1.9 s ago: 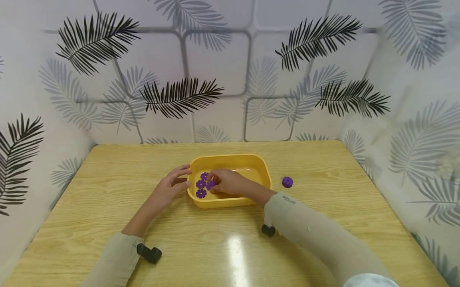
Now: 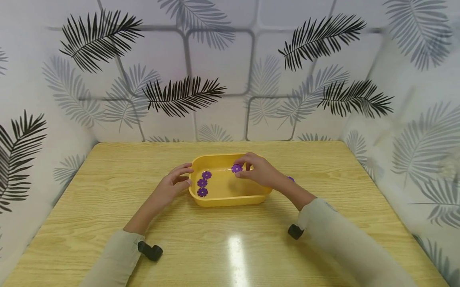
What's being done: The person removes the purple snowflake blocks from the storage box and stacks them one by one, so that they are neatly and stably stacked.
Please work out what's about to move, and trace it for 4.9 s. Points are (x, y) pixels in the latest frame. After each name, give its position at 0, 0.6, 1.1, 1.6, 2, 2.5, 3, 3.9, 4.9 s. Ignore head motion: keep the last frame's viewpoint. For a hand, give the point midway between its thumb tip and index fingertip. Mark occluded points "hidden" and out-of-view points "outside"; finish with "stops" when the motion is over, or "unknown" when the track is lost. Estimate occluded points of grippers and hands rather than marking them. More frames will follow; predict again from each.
purple snowflake block: (236, 168) (269, 163) (286, 168) (290, 178) stops
right hand: (236, 169) (265, 162) (281, 167) (286, 174) (285, 176) (285, 177) (285, 177) (269, 161) (223, 171)

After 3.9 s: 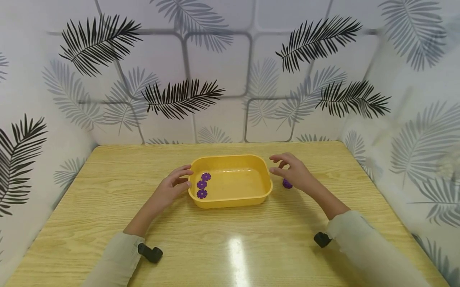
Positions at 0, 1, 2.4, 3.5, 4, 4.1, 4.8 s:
purple snowflake block: (202, 194) (202, 194) (202, 194) (204, 192) (205, 191) (205, 191) (210, 184)
right hand: (267, 162) (222, 172) (205, 189) (207, 188) (206, 188) (206, 188) (211, 182)

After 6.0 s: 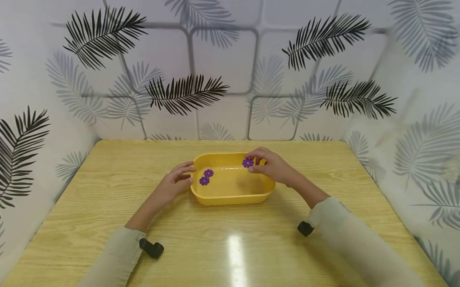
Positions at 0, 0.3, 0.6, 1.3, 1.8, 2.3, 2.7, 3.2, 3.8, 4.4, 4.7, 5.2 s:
purple snowflake block: (248, 163) (260, 160) (270, 160) (286, 168) (292, 174) (291, 179) stops
right hand: (247, 163) (258, 160) (266, 160) (282, 167) (287, 172) (287, 175) (287, 176) (289, 171) (275, 150) (243, 153) (231, 156) (214, 166)

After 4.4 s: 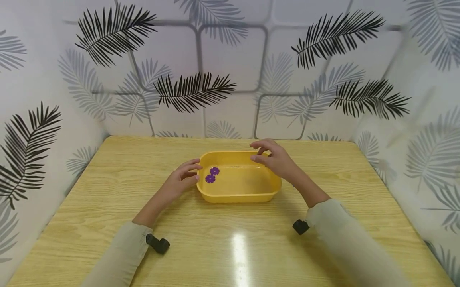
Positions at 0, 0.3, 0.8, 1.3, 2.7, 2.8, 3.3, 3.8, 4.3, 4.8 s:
purple snowflake block: (211, 179) (211, 179) (211, 179) (211, 179) (211, 179) (211, 180) (212, 179) (213, 181) (215, 181) (222, 173)
right hand: (250, 152) (237, 155) (220, 164) (211, 171) (212, 178) (212, 178) (213, 178) (214, 180) (215, 179) (222, 173)

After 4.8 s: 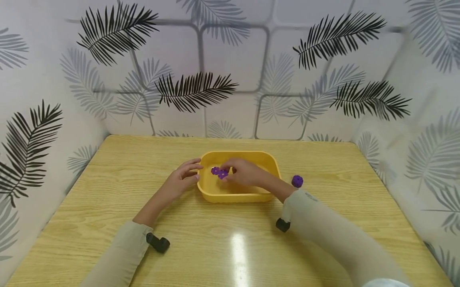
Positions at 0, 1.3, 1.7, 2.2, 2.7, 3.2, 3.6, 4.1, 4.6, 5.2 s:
purple snowflake block: (223, 173) (275, 162) (292, 164) (300, 173) (299, 178) stops
right hand: (223, 173) (271, 162) (286, 164) (294, 171) (293, 174) (292, 176) (292, 176) (297, 170) (282, 158) (248, 156)

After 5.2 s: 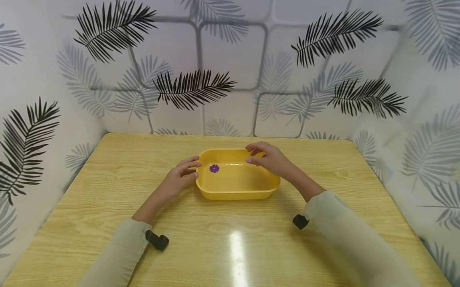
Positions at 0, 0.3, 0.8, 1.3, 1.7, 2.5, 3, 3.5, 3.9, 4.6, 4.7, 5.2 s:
purple snowflake block: (214, 168) (214, 168) (214, 168) (214, 168) (216, 170) (217, 172) (217, 174) (218, 173) (219, 173) (226, 169) (228, 168) (243, 166)
right hand: (247, 153) (234, 154) (220, 157) (216, 165) (217, 169) (218, 172) (218, 173) (219, 172) (219, 174) (226, 169) (228, 169) (242, 167)

